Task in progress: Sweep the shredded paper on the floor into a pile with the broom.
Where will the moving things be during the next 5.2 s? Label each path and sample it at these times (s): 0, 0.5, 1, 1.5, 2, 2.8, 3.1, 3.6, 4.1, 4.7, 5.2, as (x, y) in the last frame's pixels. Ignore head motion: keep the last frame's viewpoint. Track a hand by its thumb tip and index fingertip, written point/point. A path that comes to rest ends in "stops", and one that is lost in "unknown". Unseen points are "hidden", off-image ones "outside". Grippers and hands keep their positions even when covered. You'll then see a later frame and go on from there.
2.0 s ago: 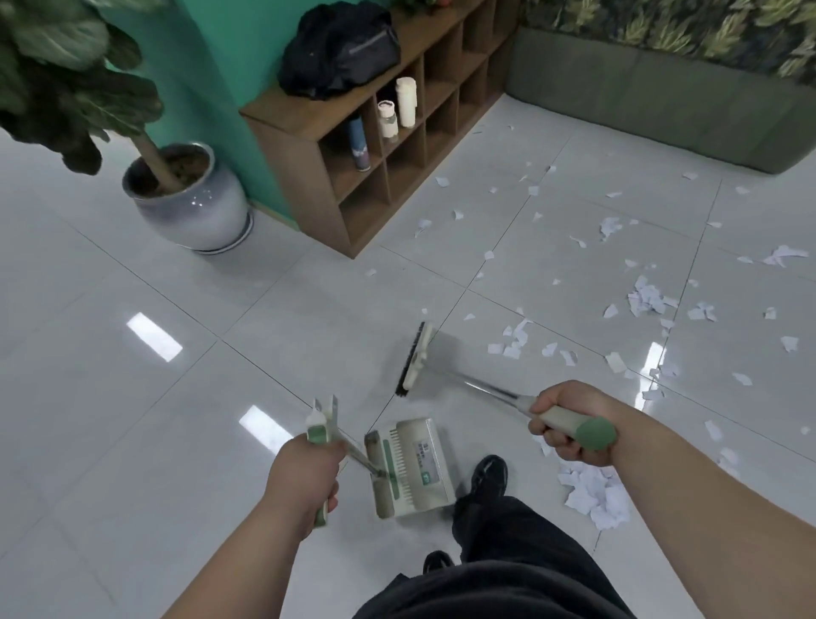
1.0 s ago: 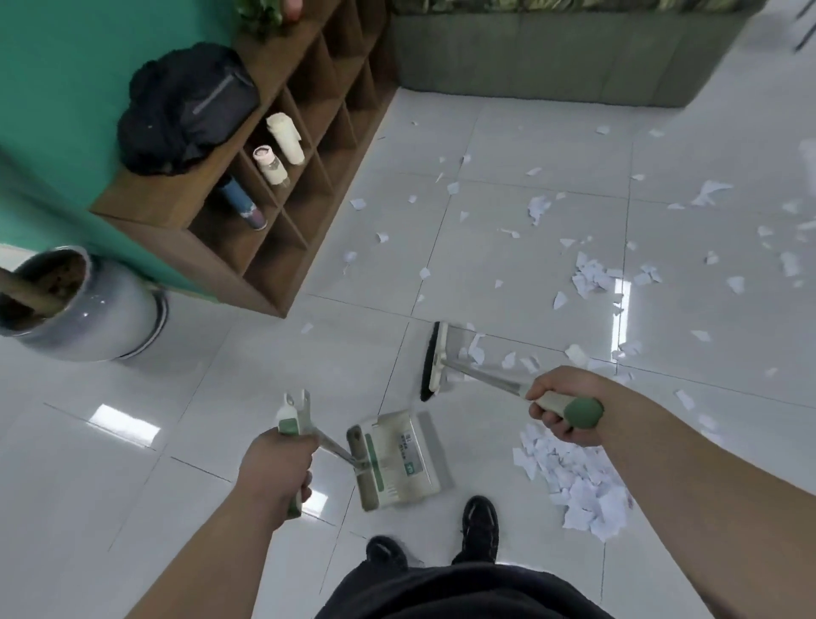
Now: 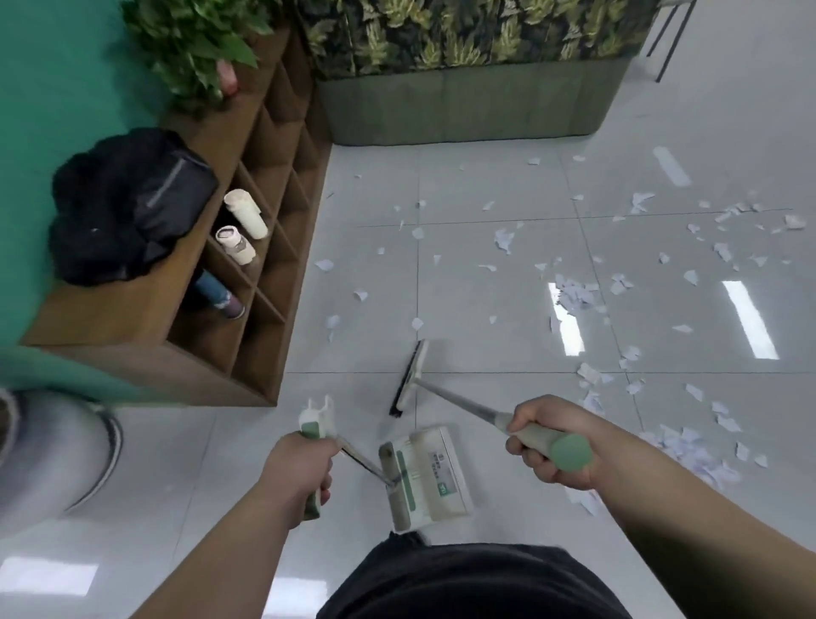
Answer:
broom with green and white handle: (474, 408) (300, 417) (353, 374) (424, 341) (352, 266) (416, 212) (375, 188) (288, 185) (357, 174) (359, 122) (397, 91)
long-handled white and green dustpan: (418, 479) (250, 497) (258, 484) (316, 411) (332, 337) (347, 268) (322, 238) (266, 223) (251, 209) (302, 160) (337, 113)
left hand: (337, 441)/(333, 454) (193, 510)/(193, 511) (196, 489)/(195, 491) (248, 409)/(245, 412) (264, 346)/(259, 350) (281, 260)/(279, 264) (260, 231)/(256, 231) (228, 222)/(223, 223) (232, 202)/(230, 204) (265, 151)/(264, 153) (310, 105)/(307, 107)
right hand: (513, 433)/(509, 432) (332, 428)/(332, 427) (386, 390)/(387, 391) (436, 359)/(438, 358) (375, 279)/(375, 279) (426, 223)/(428, 227) (384, 201)/(386, 205) (303, 195)/(304, 199) (367, 183)/(369, 189) (375, 128)/(375, 136) (415, 93)/(415, 99)

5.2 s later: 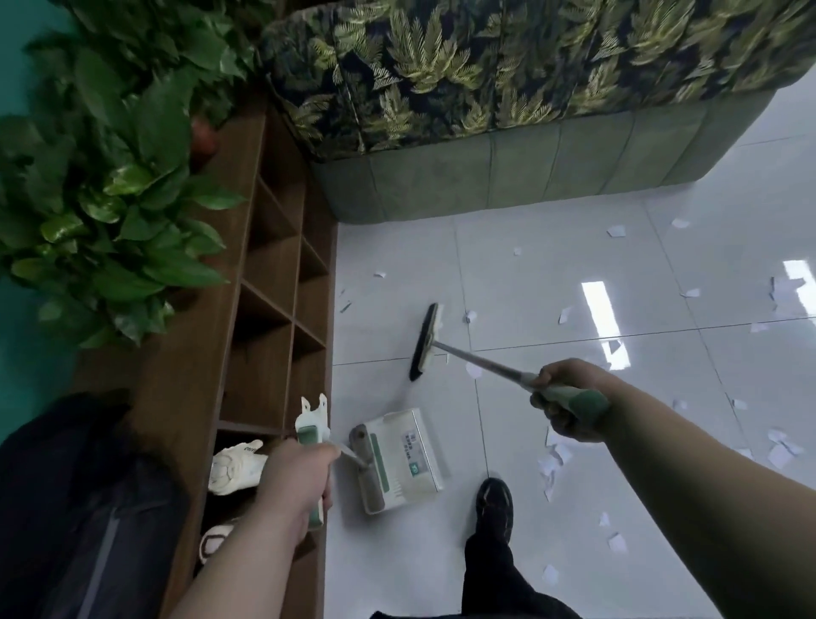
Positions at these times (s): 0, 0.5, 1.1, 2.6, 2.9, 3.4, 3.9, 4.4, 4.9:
broom with green and white handle: (495, 368) (620, 350) (360, 250) (610, 155) (702, 174) (784, 160) (732, 87) outside outside
long-handled white and green dustpan: (389, 462) (439, 396) (337, 326) (517, 200) (561, 193) (634, 156) (644, 99) (647, 98) (685, 131)
shredded white paper scraps: (556, 456) (591, 417) (562, 449) stops
left hand: (334, 454)/(330, 469) (358, 370)/(355, 376) (291, 316)/(288, 317) (459, 179)/(459, 175) (522, 157)/(524, 149) (589, 106)/(593, 94) (610, 64)/(615, 55) (625, 65)/(629, 53) (642, 77)/(646, 69)
right hand: (540, 393)/(535, 390) (644, 374)/(642, 373) (392, 267)/(391, 267) (632, 178)/(630, 179) (724, 200)/(722, 203) (798, 185)/(791, 192) (739, 109)/(734, 116) outside outside

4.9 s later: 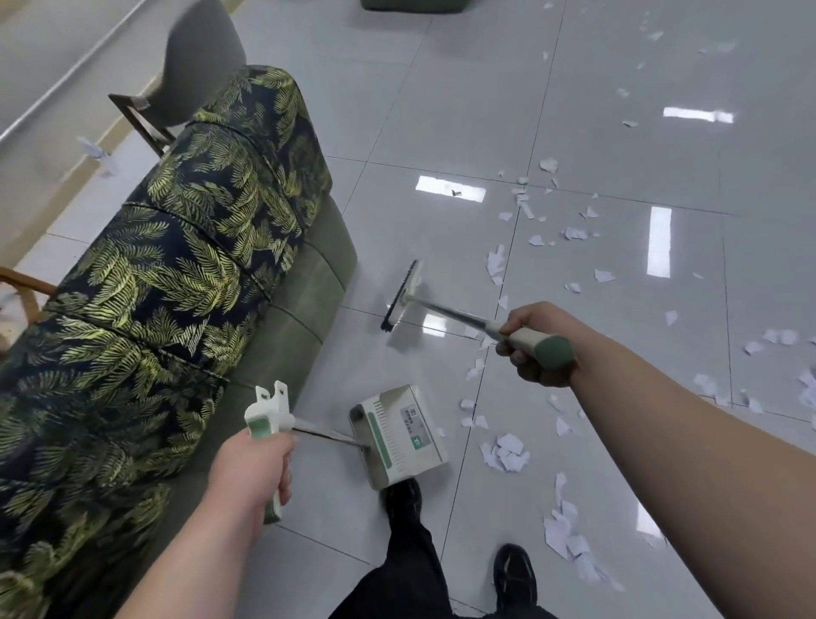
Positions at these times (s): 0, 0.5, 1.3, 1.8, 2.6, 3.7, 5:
broom with green and white handle: (464, 319) (457, 292) (732, 427) (628, 558) outside outside outside
long-handled white and green dustpan: (393, 438) (356, 391) (532, 567) outside outside outside outside
shredded white paper scraps: (567, 532) (567, 532) (567, 532) (567, 532) outside outside outside
left hand: (290, 445)/(286, 447) (277, 406)/(270, 406) (406, 585)/(413, 594) outside outside outside unknown
right hand: (505, 336)/(500, 339) (499, 302)/(495, 306) (815, 461)/(791, 457) (711, 574)/(691, 569) outside outside outside

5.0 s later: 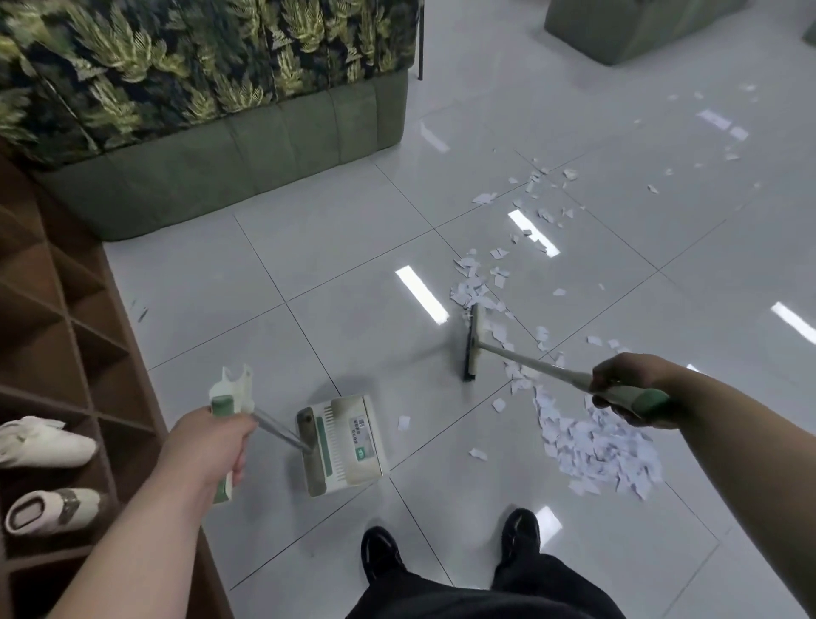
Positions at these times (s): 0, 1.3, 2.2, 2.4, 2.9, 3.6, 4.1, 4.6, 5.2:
broom with green and white handle: (548, 369) (800, 362) (796, 465) (725, 429) (690, 324) outside outside outside (756, 342)
long-handled white and green dustpan: (334, 445) (628, 400) (586, 317) (568, 320) (546, 306) (652, 323) (707, 339) (663, 326) (574, 290)
shredded white paper scraps: (593, 447) (752, 426) (679, 359) (679, 359) (636, 320) (663, 299) (663, 299) (683, 278) (662, 236)
left hand: (245, 431)/(240, 442) (543, 343)/(549, 345) (548, 271)/(551, 264) (533, 266)/(535, 260) (516, 265)/(519, 258) (610, 266)/(616, 262) (645, 269)/(653, 266) (607, 259)/(614, 256) (526, 240)/(531, 234)
right hand: (597, 389)/(594, 396) outside (801, 495)/(798, 491) (726, 449)/(724, 447) (692, 336)/(693, 335) outside outside outside (736, 352)/(731, 350)

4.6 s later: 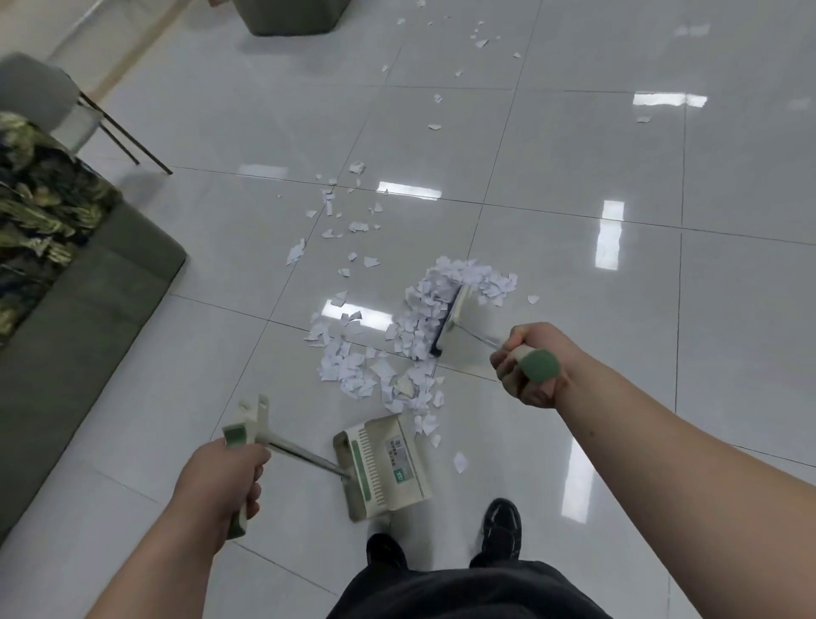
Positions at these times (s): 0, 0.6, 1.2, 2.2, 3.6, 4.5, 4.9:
broom with green and white handle: (488, 341) (456, 442) (257, 497) (364, 368) (410, 207) (234, 276) (139, 344)
long-handled white and green dustpan: (376, 468) (272, 490) (175, 510) (198, 425) (298, 289) (131, 397) (83, 419)
shredded white paper scraps: (414, 325) (322, 356) (247, 386) (244, 314) (327, 209) (184, 282) (124, 299)
left hand: (260, 459)/(255, 463) (185, 477)/(180, 475) (106, 499)/(97, 499) (154, 410)/(146, 413) (214, 291)/(210, 287) (76, 408)/(67, 406) (46, 430)/(38, 431)
right hand: (507, 357)/(508, 353) (442, 471)/(443, 462) (258, 492)/(261, 489) (364, 387)/(368, 382) (425, 232)/(422, 227) (238, 269)/(249, 269) (134, 322)/(141, 314)

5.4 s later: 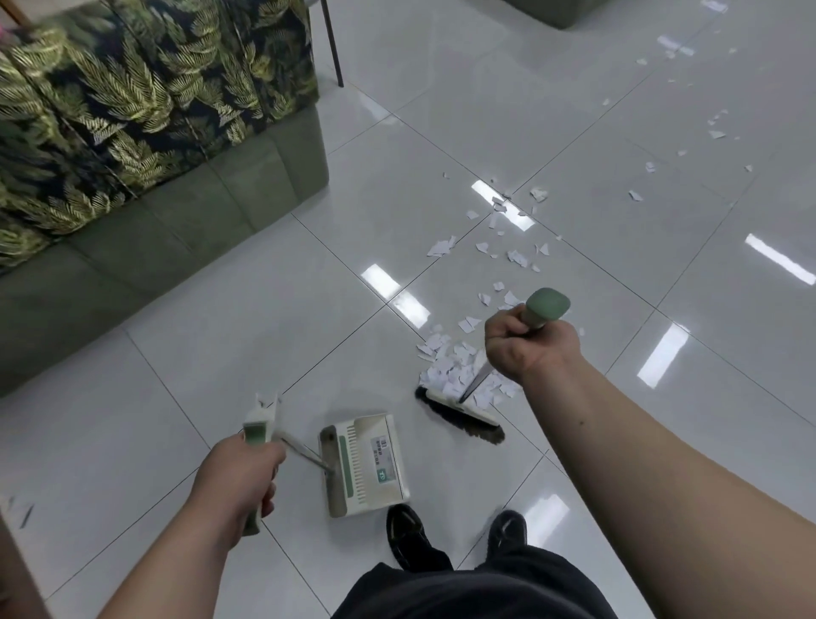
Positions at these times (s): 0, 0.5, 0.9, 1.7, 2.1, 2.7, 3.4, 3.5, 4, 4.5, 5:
broom with green and white handle: (485, 373) (541, 287) (625, 215) (627, 256) (652, 235) (701, 260) (787, 291) (815, 272) outside outside (618, 155)
long-handled white and green dustpan: (358, 466) (383, 421) (460, 357) (569, 349) (585, 347) (598, 376) (698, 385) (720, 360) (776, 279) (747, 239) (621, 213)
shredded white paper scraps: (459, 368) (527, 291) (605, 198) (717, 179) (716, 182) (572, 266) (572, 266) (572, 266) (803, 160) (580, 217) (580, 217)
left hand: (274, 459)/(272, 457) (306, 421)/(306, 418) (392, 367)/(395, 361) (487, 351)/(492, 346) (509, 346)/(513, 341) (529, 374)/(536, 371) (641, 370)/(649, 365) (670, 352)/(679, 346) (727, 268)/(730, 267) (693, 223)/(697, 221) (563, 205)/(568, 201)
right hand: (519, 323)/(529, 312) (585, 262)/(596, 256) (632, 218)/(633, 220) (666, 263)/(650, 269) (699, 231)/(678, 240) (764, 262)/(729, 268) outside outside outside outside (656, 158)/(636, 167)

